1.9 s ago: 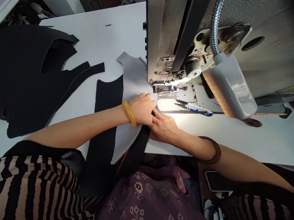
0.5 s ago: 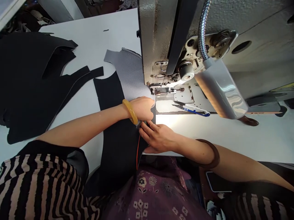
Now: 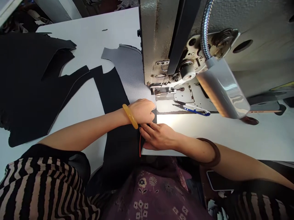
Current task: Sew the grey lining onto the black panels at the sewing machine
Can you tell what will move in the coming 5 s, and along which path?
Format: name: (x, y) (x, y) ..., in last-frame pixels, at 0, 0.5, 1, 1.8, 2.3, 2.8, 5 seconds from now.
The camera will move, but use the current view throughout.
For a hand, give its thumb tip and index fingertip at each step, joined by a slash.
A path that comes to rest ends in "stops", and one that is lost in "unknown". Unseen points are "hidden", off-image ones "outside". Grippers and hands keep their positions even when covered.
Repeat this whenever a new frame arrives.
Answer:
grey lining piece: (131, 76) (132, 73) (132, 68) (129, 60) (128, 59) (130, 56) hidden
black panel with orange piping: (122, 137) (121, 113) (124, 127) (131, 125) (133, 123) (132, 124) hidden
left hand: (148, 112)/(149, 115) (145, 111)/(145, 117) (146, 104)/(146, 111) (147, 100)/(147, 102) (146, 98)/(148, 98) (145, 98)/(146, 100) unknown
right hand: (142, 143)/(141, 128) (141, 143)/(139, 132) (142, 133)/(140, 127) (147, 125)/(140, 115) (149, 123)/(140, 114) (147, 122)/(140, 115) unknown

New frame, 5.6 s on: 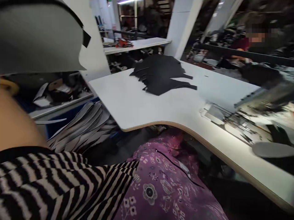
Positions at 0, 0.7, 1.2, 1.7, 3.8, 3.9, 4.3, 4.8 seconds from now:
grey lining piece with black back: (162, 85) (162, 85) (165, 87) (175, 100) (208, 117) (208, 114) (200, 117) (199, 121)
black panel with orange piping: hidden (190, 120) (192, 120) (164, 102) (188, 99) (186, 97) (183, 98) (186, 100)

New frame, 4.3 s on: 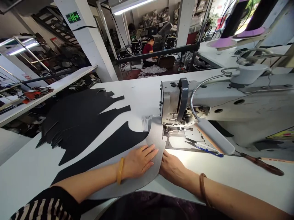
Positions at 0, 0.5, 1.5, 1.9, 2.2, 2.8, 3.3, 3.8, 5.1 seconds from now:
grey lining piece with black back: (145, 153) (149, 155) (148, 160) (148, 160) (148, 162) (152, 159) (151, 158) (150, 156) (149, 135)
black panel with orange piping: (110, 149) (113, 150) (112, 151) (112, 150) (112, 150) (117, 146) (117, 143) (117, 142) (125, 139)
left hand: (155, 163)/(158, 150) (156, 148)/(159, 141) (160, 144)/(162, 139) (160, 143)/(162, 138) (160, 143)/(162, 138) (165, 140)/(167, 136) (165, 139)/(167, 136) (166, 138)/(168, 136) (160, 146)/(166, 143)
right hand: (158, 162)/(153, 161) (154, 169)/(155, 159) (160, 160)/(158, 158) (161, 160)/(159, 161) (162, 161)/(161, 162) (168, 156)/(164, 152) (166, 154)/(162, 152) (166, 155)/(162, 152) (163, 158)/(157, 154)

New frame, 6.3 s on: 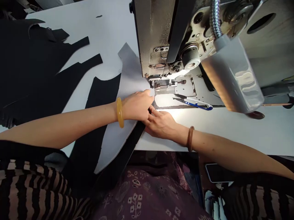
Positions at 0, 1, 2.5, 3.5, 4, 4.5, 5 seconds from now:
grey lining piece with black back: (128, 101) (130, 86) (128, 68) (129, 59) (128, 53) (125, 48) (125, 45)
black panel with orange piping: (92, 137) (105, 140) (121, 125) (123, 122) (128, 118) (132, 117) (133, 117)
left hand: (145, 109)/(147, 107) (143, 112)/(146, 108) (145, 107)/(147, 107) (146, 99)/(145, 103) (144, 97)/(149, 96) (145, 91)/(147, 92) (145, 92)/(147, 92)
right hand: (145, 124)/(140, 117) (149, 127)/(142, 116) (143, 135)/(141, 119) (143, 123)/(138, 119) (144, 121)/(136, 114) (146, 116)/(136, 108) (149, 118)/(137, 108)

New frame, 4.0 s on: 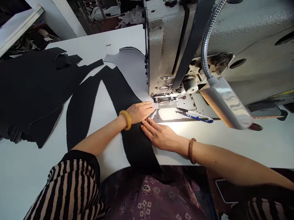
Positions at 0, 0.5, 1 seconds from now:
grey lining piece with black back: (135, 75) (132, 71) (132, 69)

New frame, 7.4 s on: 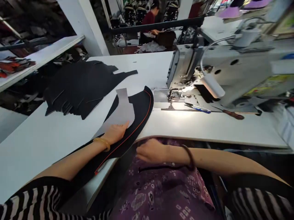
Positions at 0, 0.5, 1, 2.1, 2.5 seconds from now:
grey lining piece with black back: (119, 116) (139, 111) (145, 123) (154, 124) (154, 121)
black panel with orange piping: (108, 144) (117, 118) (123, 114) (128, 110) (126, 109)
left hand: (121, 129)/(126, 122) (143, 120)/(146, 115) (155, 111)/(158, 106) (167, 109)/(164, 109) (165, 109)/(167, 106)
right hand: (137, 151)/(139, 152) (153, 123)/(151, 122) (162, 120)/(158, 115) (165, 120)/(161, 122) (164, 121)/(159, 121)

